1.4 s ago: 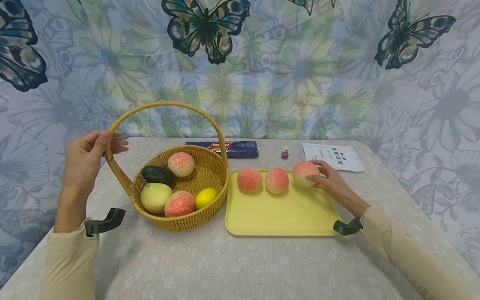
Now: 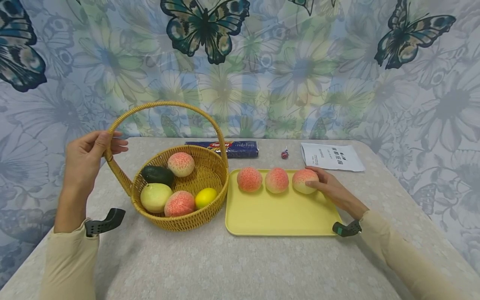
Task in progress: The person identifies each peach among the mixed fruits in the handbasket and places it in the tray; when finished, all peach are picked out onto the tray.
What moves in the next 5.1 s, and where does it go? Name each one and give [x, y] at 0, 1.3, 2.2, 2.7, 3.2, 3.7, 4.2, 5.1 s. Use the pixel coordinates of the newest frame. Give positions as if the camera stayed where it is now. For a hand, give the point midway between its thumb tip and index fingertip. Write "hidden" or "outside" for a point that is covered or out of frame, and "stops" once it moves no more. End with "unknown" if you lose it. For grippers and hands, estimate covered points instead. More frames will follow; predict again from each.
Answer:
right hand: [300, 174] [287, 154] [232, 173] [213, 173] [196, 174] [179, 181] [176, 189] [169, 202]

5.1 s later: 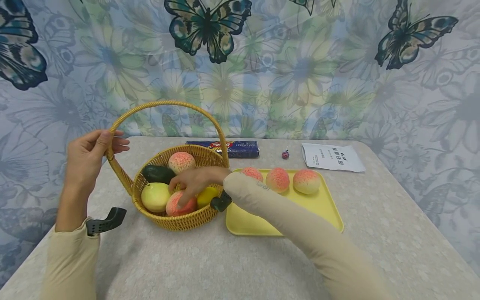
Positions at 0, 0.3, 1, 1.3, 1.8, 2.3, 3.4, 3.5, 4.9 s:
reddish pink peach: [181, 204] [182, 204] [182, 198] [182, 198] [182, 193] [185, 186] [209, 172] [213, 172] [236, 178]
right hand: [168, 199] [169, 200] [173, 194] [173, 194] [172, 188] [174, 182] [200, 166] [205, 166] [229, 171]

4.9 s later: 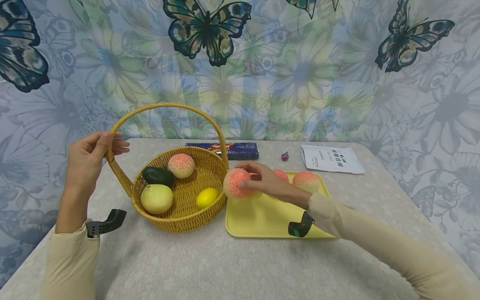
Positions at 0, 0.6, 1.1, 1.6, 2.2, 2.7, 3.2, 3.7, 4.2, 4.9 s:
reddish pink peach: [238, 183] [249, 193] [254, 205] [253, 209] stops
right hand: [231, 175] [240, 187] [245, 198] [244, 202] [244, 201] [244, 201] [241, 192] [226, 183] [202, 170] [176, 168]

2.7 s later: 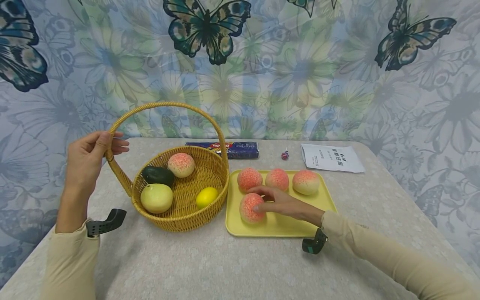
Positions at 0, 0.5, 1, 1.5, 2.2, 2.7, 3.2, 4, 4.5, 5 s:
right hand: [244, 200] [241, 191] [226, 182] [202, 170] [175, 167] [176, 167] [173, 160] [171, 157] [172, 160] [176, 166]

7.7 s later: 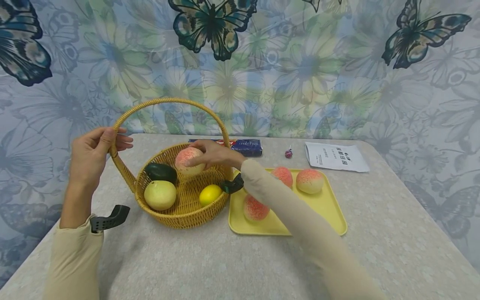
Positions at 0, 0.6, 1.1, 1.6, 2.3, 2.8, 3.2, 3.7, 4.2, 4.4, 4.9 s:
pale speckled peach: [191, 161] [197, 167] [206, 170] [213, 175] [225, 179] [240, 183] [253, 185] [269, 189] [278, 193] [282, 194] [289, 197]
right hand: [182, 155] [189, 161] [199, 162] [208, 168] [221, 171] [234, 175] [248, 177] [265, 181] [273, 183] [277, 185] [282, 189]

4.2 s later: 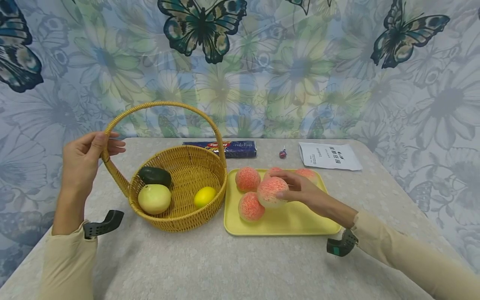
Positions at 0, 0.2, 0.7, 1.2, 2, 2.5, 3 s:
pale speckled peach: [272, 193] [276, 193] [283, 197] [283, 201] [283, 206] stops
right hand: [267, 183] [271, 184] [276, 189] [276, 194] [275, 200] stops

